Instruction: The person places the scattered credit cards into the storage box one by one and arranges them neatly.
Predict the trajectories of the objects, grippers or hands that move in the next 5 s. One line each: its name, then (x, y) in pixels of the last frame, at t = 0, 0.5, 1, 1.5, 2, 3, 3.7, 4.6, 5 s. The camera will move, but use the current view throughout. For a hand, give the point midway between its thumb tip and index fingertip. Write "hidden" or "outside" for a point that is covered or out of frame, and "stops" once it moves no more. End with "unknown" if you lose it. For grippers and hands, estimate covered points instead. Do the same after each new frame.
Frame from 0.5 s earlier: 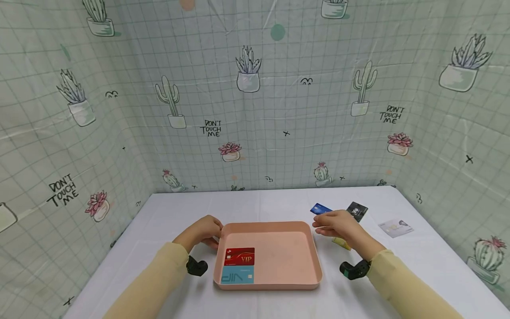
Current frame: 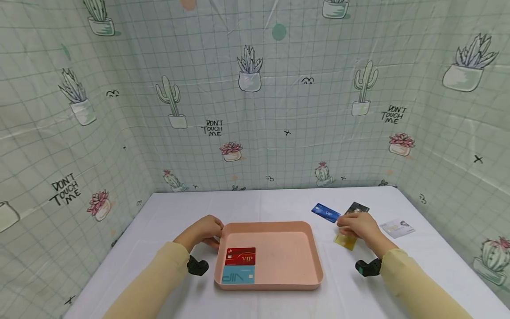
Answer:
yellow VIP card: (345, 239) (347, 237) (346, 236) (347, 237) (341, 237) (331, 216) (313, 212) (278, 224) (271, 229)
right hand: (339, 220) (350, 222) (345, 232) (347, 232) (348, 225) (343, 215) (327, 212) (290, 222) (284, 227)

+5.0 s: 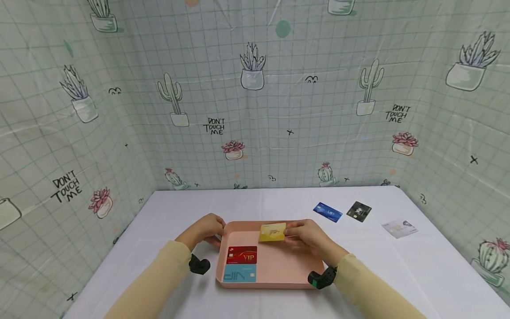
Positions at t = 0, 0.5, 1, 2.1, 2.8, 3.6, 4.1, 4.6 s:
yellow VIP card: (273, 232) (262, 237) (254, 240) (244, 239) stops
right hand: (286, 230) (277, 231) (273, 231) (256, 243) (258, 237) (286, 227) (323, 219) unknown

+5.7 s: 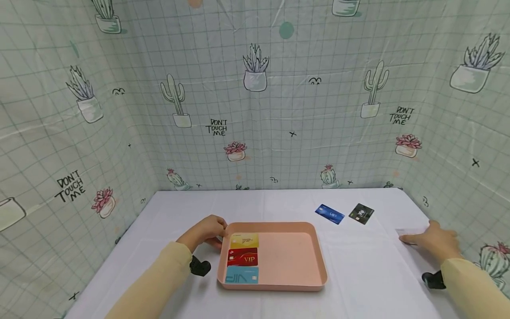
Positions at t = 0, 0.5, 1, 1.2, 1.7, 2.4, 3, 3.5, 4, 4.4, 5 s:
silver-white VIP card: (407, 235) (407, 238) (381, 228) (372, 225) (350, 219) (322, 226) (301, 255) (308, 267) (304, 273) (300, 275) (300, 275)

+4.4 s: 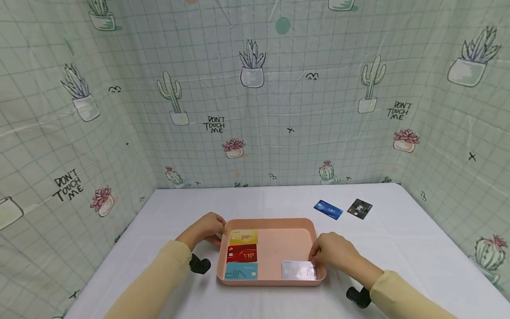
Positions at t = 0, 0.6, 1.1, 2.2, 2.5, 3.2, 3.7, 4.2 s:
right hand: (313, 259) (314, 256) (315, 239) (336, 217) (340, 214) (337, 212) (338, 221) (335, 219)

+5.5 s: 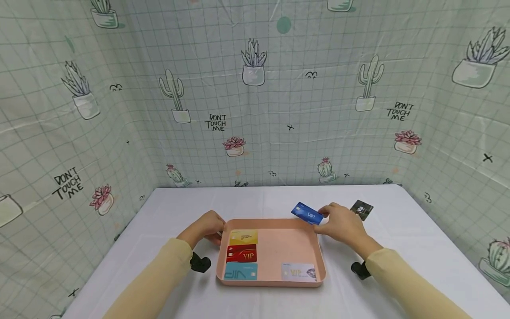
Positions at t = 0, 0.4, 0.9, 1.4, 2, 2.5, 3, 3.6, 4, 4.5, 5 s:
dark blue VIP card: (308, 214) (299, 221) (293, 235) (295, 251) stops
black VIP card: (362, 209) (362, 209) (362, 209) (362, 209) (362, 209) (362, 209) (360, 209) (358, 209) (358, 209) (358, 213) (361, 221)
right hand: (317, 219) (310, 226) (305, 238) (306, 251) (307, 245) (318, 223) (342, 215) (364, 209) (360, 212) (361, 220) (365, 219)

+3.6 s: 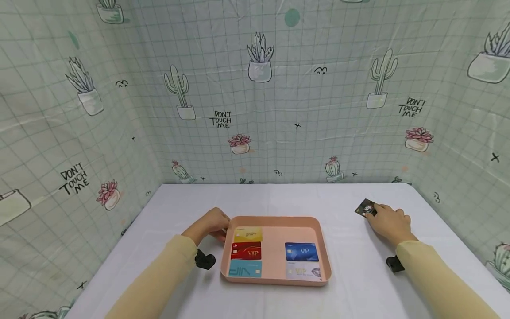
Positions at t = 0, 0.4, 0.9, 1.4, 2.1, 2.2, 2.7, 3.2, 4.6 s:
black VIP card: (367, 208) (366, 208) (366, 212) (370, 221) (362, 216) (359, 213) (345, 204) (323, 206) (298, 236)
right hand: (372, 208) (368, 212) (369, 219) (373, 219) (377, 212) (376, 210) (361, 203) (337, 202) (313, 217)

